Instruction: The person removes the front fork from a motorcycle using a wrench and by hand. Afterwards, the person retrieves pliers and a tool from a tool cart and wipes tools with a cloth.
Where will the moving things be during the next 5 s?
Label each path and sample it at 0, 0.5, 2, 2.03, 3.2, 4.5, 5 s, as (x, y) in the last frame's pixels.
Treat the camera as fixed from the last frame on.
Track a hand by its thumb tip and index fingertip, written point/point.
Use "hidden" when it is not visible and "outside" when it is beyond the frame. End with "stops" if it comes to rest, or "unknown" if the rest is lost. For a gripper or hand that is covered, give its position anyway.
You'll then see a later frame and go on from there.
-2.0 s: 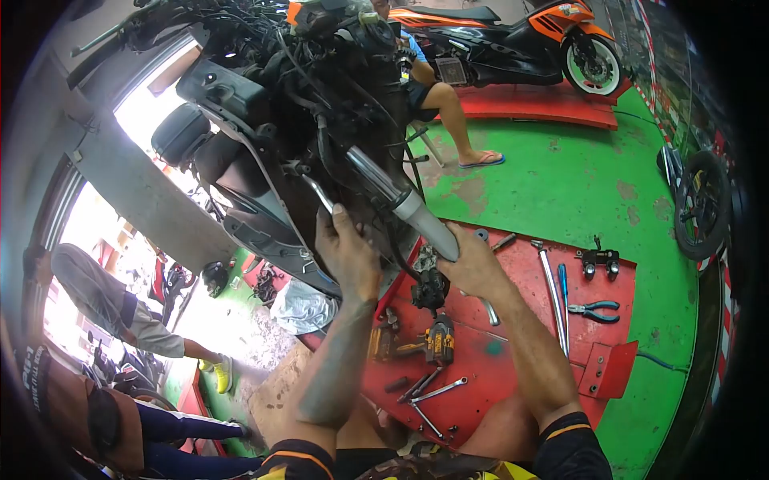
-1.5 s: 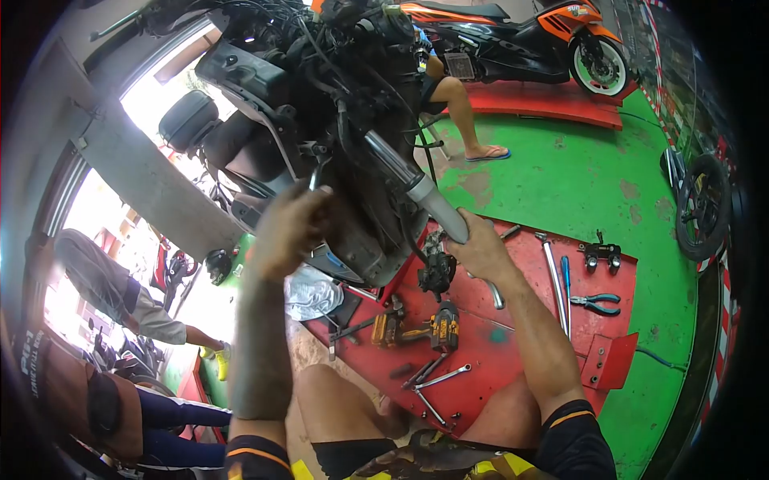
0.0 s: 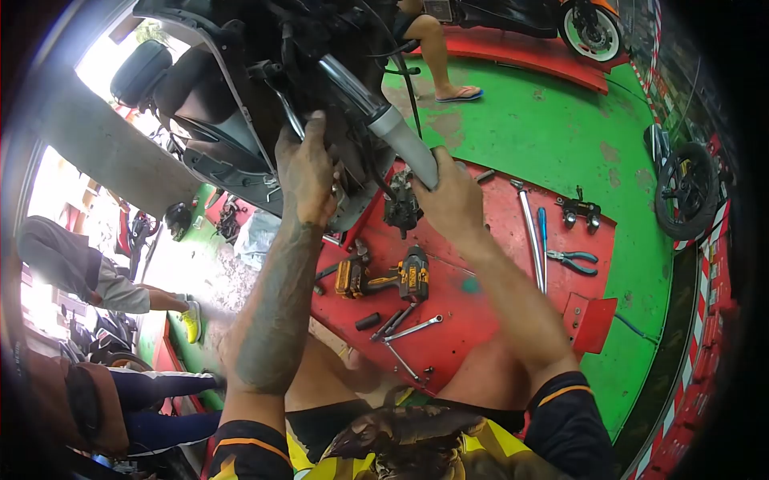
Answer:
chrome ratchet wrench: (294, 122) (318, 158) (341, 315) (341, 315) (353, 332) stops
grey and chrome front fork leg: (402, 142) (404, 142) (396, 129) (398, 128) (399, 134) (385, 137) (392, 131)
left hand: (322, 113)/(318, 124) (334, 161)/(338, 170) (349, 322)/(343, 323) (348, 322)/(342, 323) (322, 333)/(316, 299) (338, 281)/(344, 271) (366, 284)/(370, 275)
right hand: (419, 180)/(434, 161) (416, 195)/(417, 185) (380, 156)/(385, 143) (382, 155)/(386, 143) (385, 156)/(385, 138) (372, 153)/(379, 140) (380, 154)/(382, 138)

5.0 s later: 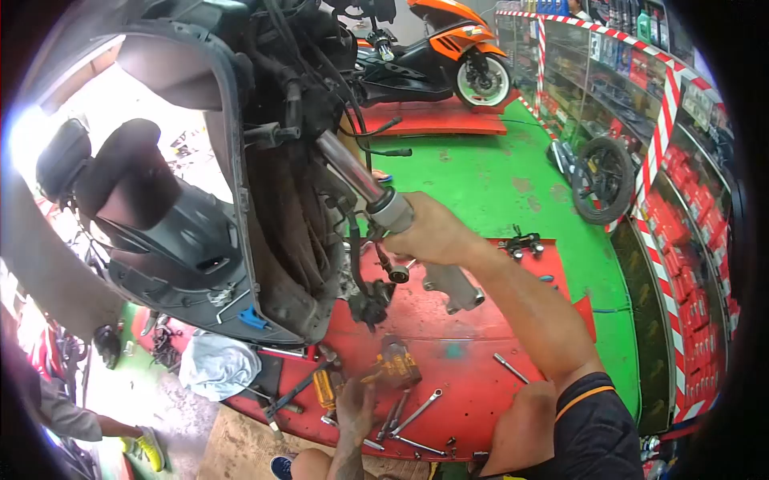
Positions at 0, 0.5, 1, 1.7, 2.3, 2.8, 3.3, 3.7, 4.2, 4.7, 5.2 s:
grey and chrome front fork leg: (394, 216) (396, 213) (365, 225) (413, 202) (414, 205) (414, 205) (418, 204) (416, 204) (420, 202) (415, 207) (414, 205)
left hand: (372, 387)/(368, 376) (374, 389)/(371, 380) (372, 389)/(365, 378) (366, 390)/(361, 377) (341, 395)/(332, 382) (337, 392)/(330, 380) (332, 390)/(327, 378) (330, 389)/(326, 376) stops
right hand: (388, 244)/(382, 226) (389, 230)/(386, 211) (366, 239)/(377, 214) (412, 234)/(402, 221) (409, 238)/(403, 227) (406, 239)/(398, 220) (408, 238)/(402, 213) (405, 239)/(401, 212) (414, 237)/(407, 212) (406, 238)/(402, 214) (406, 237)/(405, 213)

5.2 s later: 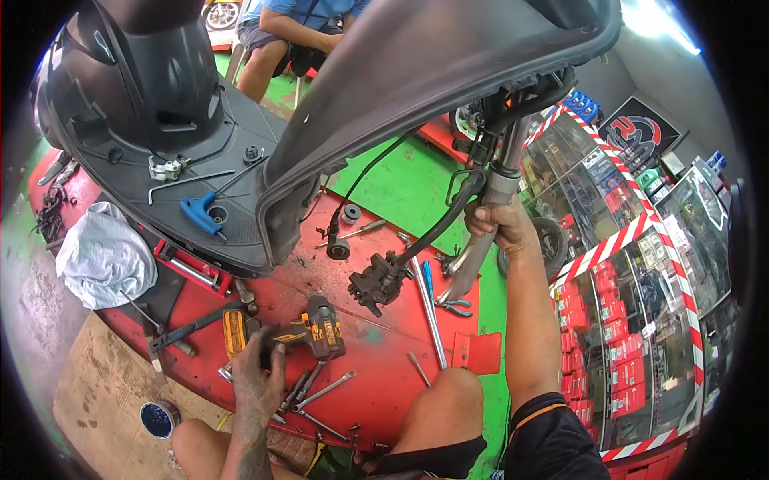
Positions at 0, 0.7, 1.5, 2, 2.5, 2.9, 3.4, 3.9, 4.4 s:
grey and chrome front fork leg: (500, 192) (469, 191) (495, 192) (510, 199) (510, 201) (501, 211) (490, 206) stops
black brake caliper with hose: (377, 282) (377, 282) (391, 259) (389, 281) (374, 264) (410, 297) (414, 281) (412, 287) (382, 290)
left hand: (278, 347)/(274, 330) (274, 348)/(269, 328) (460, 133)/(424, 129) (465, 160)/(415, 150) (397, 246)/(377, 240) (406, 258)/(406, 277) (401, 247)/(403, 267) (404, 253)/(398, 262) (389, 258)/(380, 259)
right hand: (478, 213)/(479, 191) (436, 203)/(444, 199) (447, 208)/(444, 195) (458, 211)/(451, 199) (455, 210)/(447, 186) (483, 206)/(441, 198) (475, 215)/(437, 203) (483, 215)/(446, 211) (493, 217)/(443, 212)

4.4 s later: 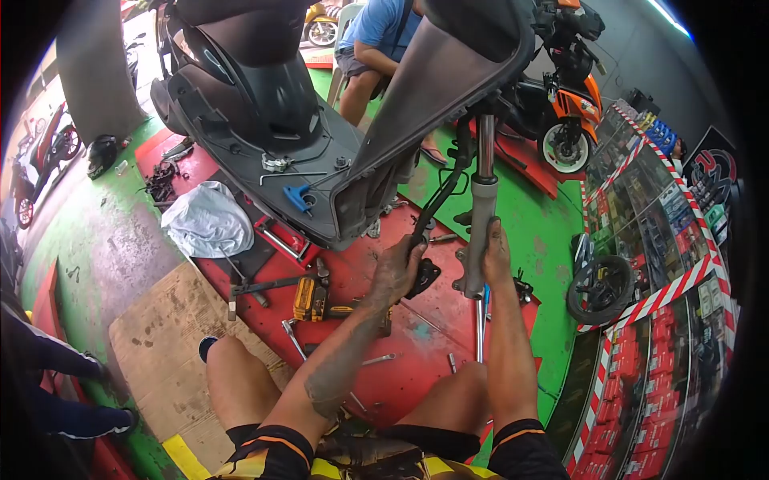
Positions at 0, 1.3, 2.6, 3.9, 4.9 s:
grey and chrome front fork leg: (483, 204) (570, 186) hidden hidden hidden
black brake caliper with hose: (421, 276) (413, 247) (413, 247) hidden hidden
left hand: (422, 246)/(418, 248) (267, 342)/(272, 305) unknown
right hand: (500, 219)/(469, 216) (685, 419)/(692, 407) unknown

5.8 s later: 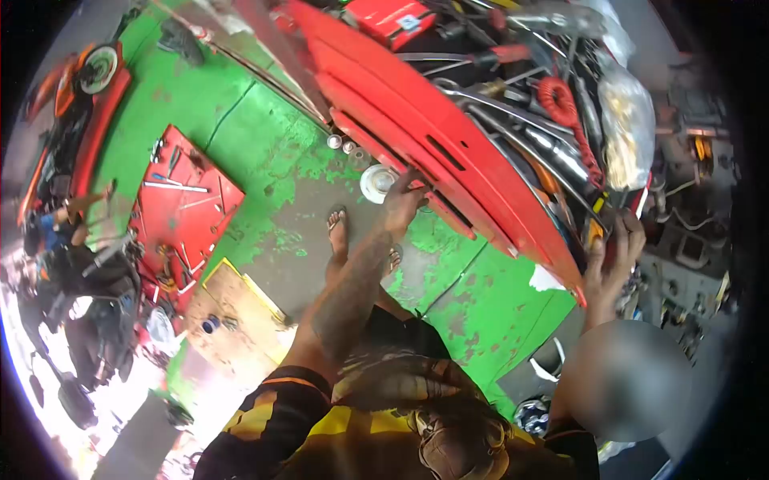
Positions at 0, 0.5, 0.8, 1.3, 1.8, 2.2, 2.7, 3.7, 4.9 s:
red tool cart drawer: hidden (377, 186) (369, 191) (325, 251) (353, 239) (446, 273) (509, 241) hidden hidden
T-handle socket wrench: hidden hidden hidden (393, 214) (389, 244) (513, 328) (627, 328) (658, 262) (668, 230)
orange and black pliers: (550, 186) (550, 186) (550, 186) (550, 186) (550, 186) (550, 186) (547, 190) (617, 258) (582, 288)
white cloth: (547, 278) (547, 278) (547, 278) (547, 278) (547, 278) (547, 278) (547, 278) (628, 258) (620, 252)
left hand: (421, 188)/(426, 175) (393, 152)/(412, 153) (372, 181)/(383, 175) (337, 246)/(337, 238) (356, 232)/(354, 228) (488, 259)/(482, 238) (574, 235)/(561, 200) (641, 293)/(642, 279) (615, 305)/(607, 305)
right hand: (596, 237)/(611, 210) (595, 226)/(600, 207) (589, 236)/(599, 223) (414, 224)/(417, 211) (418, 268)/(422, 255) (514, 354)/(513, 348) (611, 332)/(612, 325) (649, 277)/(641, 280) (654, 236)/(654, 226)

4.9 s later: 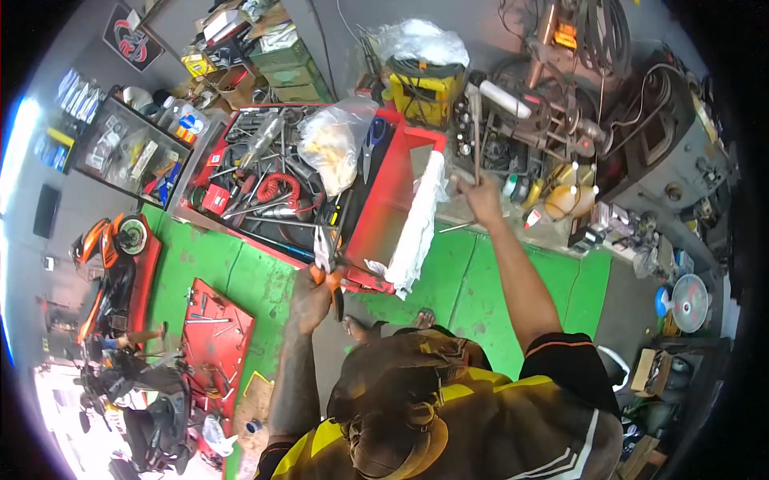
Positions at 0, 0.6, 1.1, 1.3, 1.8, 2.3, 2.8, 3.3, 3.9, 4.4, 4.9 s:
T-handle socket wrench: (477, 156) (449, 105) (165, 201) (130, 333) (146, 410) (149, 470) outside outside outside outside hidden
orange and black pliers: (327, 275) (278, 314) (254, 323) (218, 361) (181, 437) (172, 469) outside outside outside outside hidden
white cloth: (417, 226) (400, 218) (167, 330) (161, 399) (161, 428) (156, 457) outside outside outside outside hidden
left hand: (339, 270)/(339, 274) (279, 304)/(287, 297) (228, 337)/(234, 304) (190, 385)/(185, 355) (157, 438)/(149, 437) (154, 462)/(155, 465) outside outside outside unknown
right hand: (452, 179)/(457, 170) (434, 138)/(437, 137) (182, 238)/(182, 236) (142, 349)/(153, 353) (178, 438)/(177, 438) (154, 461)/(148, 465) outside outside outside outside unknown

